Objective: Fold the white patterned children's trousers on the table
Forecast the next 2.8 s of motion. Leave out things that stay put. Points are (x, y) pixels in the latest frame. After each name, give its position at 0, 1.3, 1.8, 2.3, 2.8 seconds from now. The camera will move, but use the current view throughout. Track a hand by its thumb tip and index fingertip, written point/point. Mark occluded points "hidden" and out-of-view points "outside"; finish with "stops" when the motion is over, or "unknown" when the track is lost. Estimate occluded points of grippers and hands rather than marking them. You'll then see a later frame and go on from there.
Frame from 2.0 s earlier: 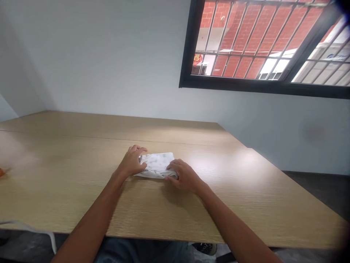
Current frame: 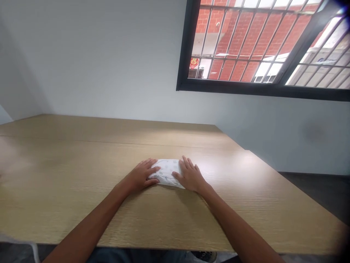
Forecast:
left hand: (157, 179)/(160, 168) (155, 163)/(156, 168) (159, 172)/(158, 164) (156, 173)/(160, 165) (165, 177)/(169, 164)
right hand: (173, 171)/(178, 161) (176, 173)/(178, 179) (174, 162)/(178, 172) (175, 167)/(174, 168) (162, 175)/(161, 161)

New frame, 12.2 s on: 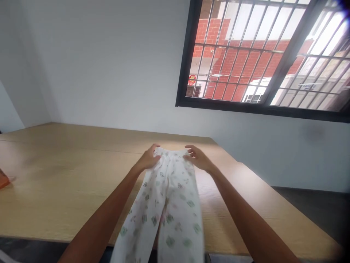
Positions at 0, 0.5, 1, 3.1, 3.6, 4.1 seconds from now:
white patterned children's trousers: (167, 197) (169, 173) (165, 175) (166, 182) (159, 185) (172, 201)
left hand: (161, 156)/(161, 150) (161, 174)/(162, 169) (159, 184)/(161, 173) (161, 173)/(162, 166) (155, 170)/(156, 165) (128, 222)/(139, 196)
right hand: (183, 157)/(185, 153) (184, 172)/(181, 167) (176, 202)/(174, 175) unknown

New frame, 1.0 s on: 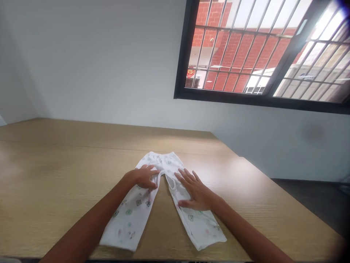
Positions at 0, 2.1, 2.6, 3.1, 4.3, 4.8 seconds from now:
white patterned children's trousers: (164, 172) (165, 178) (158, 183) (172, 202) (162, 185) (165, 185)
left hand: (158, 181)/(160, 169) (160, 170)/(160, 162) (154, 166)/(154, 161) (123, 227)/(136, 197) (131, 180)/(131, 179) (160, 183)/(160, 174)

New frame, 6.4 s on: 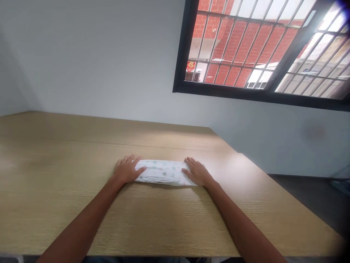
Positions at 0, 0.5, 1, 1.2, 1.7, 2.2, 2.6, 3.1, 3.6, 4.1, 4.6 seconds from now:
white patterned children's trousers: (163, 172) (167, 174) (165, 173) (167, 174) (166, 173) (170, 174) (170, 174) (176, 176) (166, 184) (164, 182) (159, 180)
left hand: (146, 167)/(141, 158) (161, 169)/(163, 161) (162, 172)/(157, 161) (154, 169)/(147, 159) (144, 160)/(146, 155) (157, 177)/(161, 168) (161, 176)/(167, 176) (172, 183)/(176, 178) (160, 153)/(170, 160) (152, 168)/(159, 158) (147, 168)/(156, 162)
right hand: (183, 168)/(184, 160) (171, 168)/(171, 158) (168, 172)/(172, 161) (180, 167)/(185, 158) (188, 166)/(188, 164) (196, 168)/(200, 170) (199, 169)/(200, 164) (204, 161)/(204, 157) (172, 167)/(170, 158) (173, 168)/(173, 166) (168, 195)/(164, 183)

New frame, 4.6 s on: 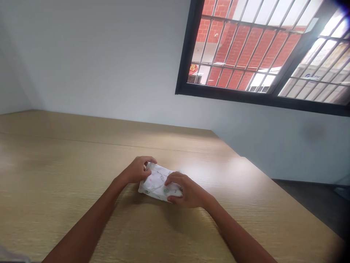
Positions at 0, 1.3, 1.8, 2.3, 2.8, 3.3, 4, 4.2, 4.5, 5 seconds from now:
white patterned children's trousers: (161, 183) (169, 174) (168, 180) (168, 179) (171, 182) (171, 177) (168, 172) (168, 168) (167, 167) (167, 174)
right hand: (171, 199)/(166, 187) (153, 174)/(151, 172) (164, 173)/(169, 164) (170, 174)/(173, 162) (170, 174)/(175, 165) (180, 174)/(183, 166) (181, 167)/(182, 168) unknown

